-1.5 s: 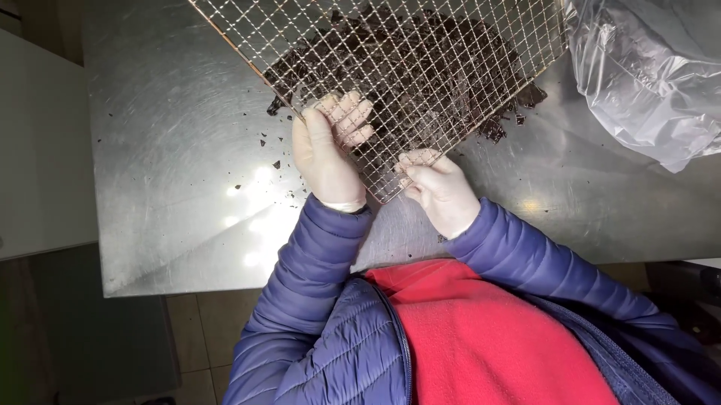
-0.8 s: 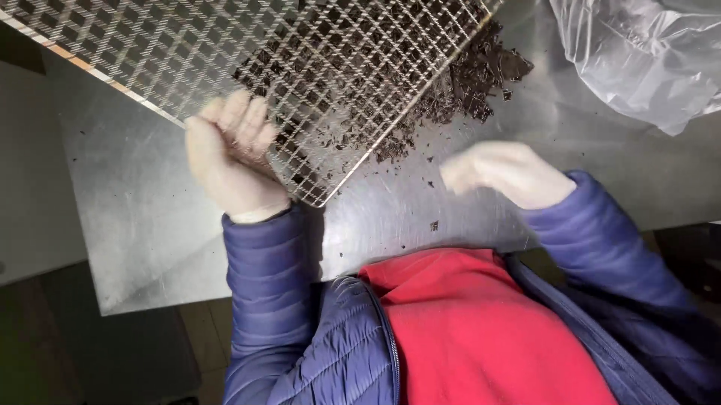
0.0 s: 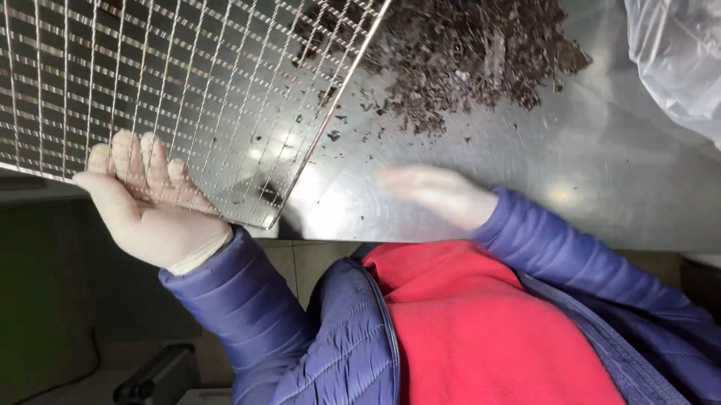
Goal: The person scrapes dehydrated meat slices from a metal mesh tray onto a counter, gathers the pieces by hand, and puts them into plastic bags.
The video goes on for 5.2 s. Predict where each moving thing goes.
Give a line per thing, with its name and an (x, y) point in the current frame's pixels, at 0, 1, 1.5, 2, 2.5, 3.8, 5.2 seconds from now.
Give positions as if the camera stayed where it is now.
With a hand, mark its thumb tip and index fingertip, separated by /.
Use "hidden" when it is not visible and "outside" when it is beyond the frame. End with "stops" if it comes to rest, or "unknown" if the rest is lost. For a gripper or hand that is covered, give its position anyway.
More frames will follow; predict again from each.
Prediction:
metal mesh tray: (169, 73) (291, 334) outside outside outside outside hidden
left hand: (75, 185)/(97, 141) outside outside outside outside (423, 380)/(449, 385) outside
right hand: (411, 196)/(386, 180) (341, 206)/(317, 207) (280, 344)/(274, 349) outside outside outside outside

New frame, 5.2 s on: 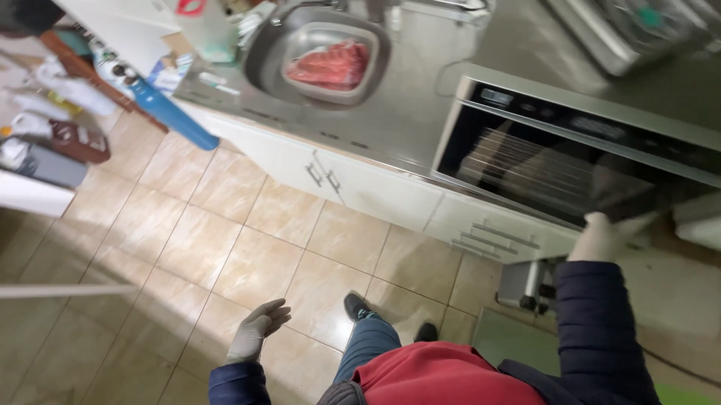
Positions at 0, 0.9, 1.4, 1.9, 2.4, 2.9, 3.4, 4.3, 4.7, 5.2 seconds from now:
dehydrator door with glass window: (575, 163) (654, 271) hidden hidden hidden hidden hidden hidden hidden hidden
left hand: (267, 321)/(283, 302) (135, 272)/(153, 283) outside unknown
right hand: (591, 219)/(658, 207) (493, 305)/(483, 293) (326, 276)/(321, 283) outside outside outside unknown

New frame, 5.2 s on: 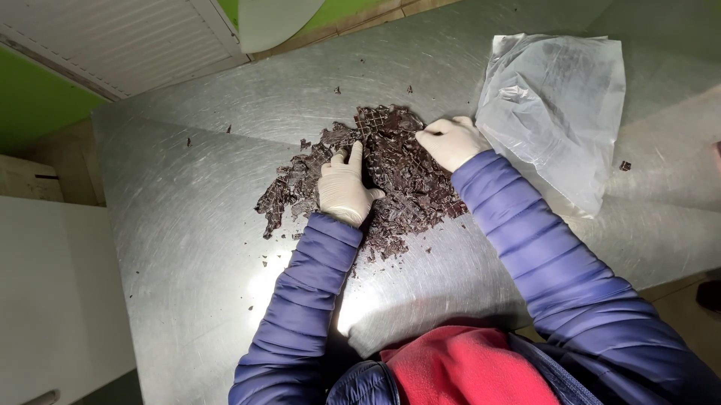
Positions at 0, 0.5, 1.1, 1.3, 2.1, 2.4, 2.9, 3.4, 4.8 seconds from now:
clear plastic bag: (554, 113) (554, 113) (554, 113) (554, 113) (554, 113) (554, 113) (535, 92) (529, 81) (520, 152)
pile of dried meat pieces: (372, 180) (370, 181) (368, 174) (362, 167) (351, 163) (343, 169) (330, 159) (330, 159) (338, 195)
handful of dried meat pieces: hidden hidden hidden hidden (381, 147) (375, 175) (462, 188) hidden hidden
left hand: (382, 200)/(354, 142) (381, 189)/(365, 145) (380, 186)/(372, 149) (380, 184)/(369, 148) (376, 178)/(365, 162) (354, 165)/(345, 142) (455, 99)/(490, 74) (487, 143)/(551, 118) (359, 270)/(348, 240)
right hand: (418, 134)/(426, 130) (413, 144)/(424, 138) (402, 140)/(406, 142) (389, 145)/(392, 145) (387, 152)/(385, 139) (391, 177)/(383, 168) (480, 201)/(472, 198) (501, 143)/(508, 139) (393, 220)/(391, 204)

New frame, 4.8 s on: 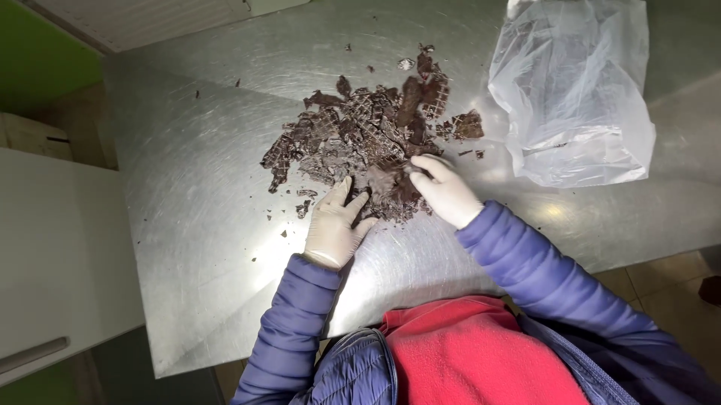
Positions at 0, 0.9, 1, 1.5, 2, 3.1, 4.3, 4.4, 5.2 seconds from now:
clear plastic bag: (575, 92) (575, 92) (575, 92) (575, 92) (575, 92) (575, 92) (575, 92) (575, 92) (644, 32)
pile of dried meat pieces: (363, 141) (362, 142) (360, 146) (361, 153) (353, 159) (344, 157) (324, 127) stops
handful of dried meat pieces: hidden hidden hidden hidden hidden (397, 203) (498, 216) (533, 217) (598, 105)
left hand: (375, 223)/(366, 192) (388, 218)/(373, 203) (382, 218)/(366, 206) (377, 226)/(338, 182) (384, 226)/(348, 184) (394, 221)/(372, 184) (427, 177)/(422, 173) (467, 168)/(453, 167) (580, 122)/(575, 127)
right hand: (414, 174)/(412, 158) (406, 104)/(414, 87) (406, 116)/(411, 99) (415, 124)/(426, 104) (387, 155)/(392, 159) (379, 183)/(372, 170) (516, 209)/(497, 200) (551, 212)/(524, 200) (623, 55)/(611, 54)

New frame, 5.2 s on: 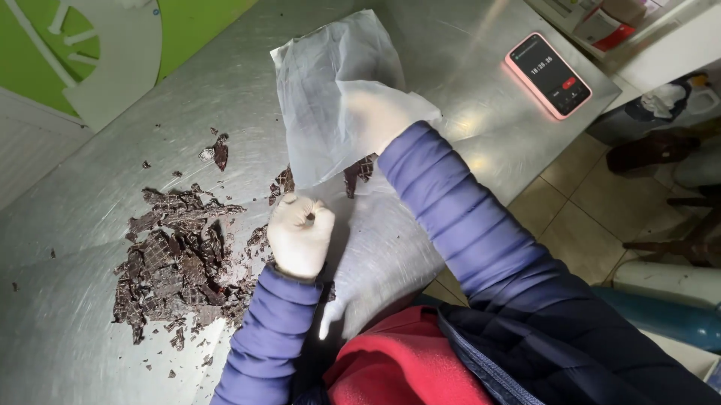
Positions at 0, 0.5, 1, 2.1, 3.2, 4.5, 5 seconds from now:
clear plastic bag: (341, 99) (384, 76) (381, 80) (371, 138) stops
pile of dried meat pieces: (186, 264) (186, 264) (186, 264) (186, 264) (252, 258) (244, 289) (221, 313)
left hand: (323, 208)/(322, 213) (379, 192)/(372, 203) (336, 164)/(338, 178) (314, 313)/(313, 314) (157, 318)/(133, 312) (251, 329)/(214, 307) (261, 324)/(234, 299)
right hand: (346, 115)/(341, 115) (372, 53)/(363, 46) (373, 85)/(371, 62) (333, 299)/(333, 298) (212, 228)/(206, 217) (258, 285)/(261, 265) (237, 325)/(232, 315)

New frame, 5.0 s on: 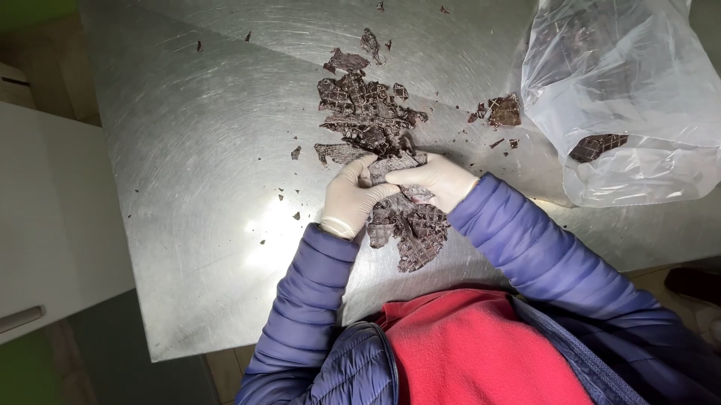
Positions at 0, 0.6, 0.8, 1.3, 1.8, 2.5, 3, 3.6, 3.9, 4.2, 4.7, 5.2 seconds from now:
clear plastic bag: (622, 99) (622, 99) (622, 99) (622, 99) (604, 77) (623, 76) stops
pile of dried meat pieces: (377, 158) (392, 127) (392, 127) (392, 127) (392, 127) (392, 127) (392, 127) (409, 141) (405, 144) (415, 157) (389, 181) (380, 202)
handful of dried meat pieces: (392, 169) (435, 177) (468, 195) (629, 163) hidden hidden hidden hidden hidden hidden hidden hidden
left hand: (397, 192)/(377, 156) (367, 170)/(357, 153) (402, 168)/(395, 154) (535, 181)/(508, 159) (419, 190)/(409, 179) (375, 150)/(364, 132) (331, 182)/(322, 170) (392, 45)/(381, 6) (406, 40)/(397, 5) (424, 121)/(416, 98) (331, 217)/(289, 130) (353, 169)/(314, 117)
right hand: (391, 177)/(381, 166) (451, 207)/(425, 185) (475, 204)/(458, 195) (605, 194)/(598, 156) (662, 75)/(639, 65) (539, 190)/(534, 182) (450, 105)/(464, 99) (492, 117)/(513, 99) (432, 144)/(430, 112) (419, 13)/outside (379, 129)/(376, 118) (427, 275)/(432, 195)

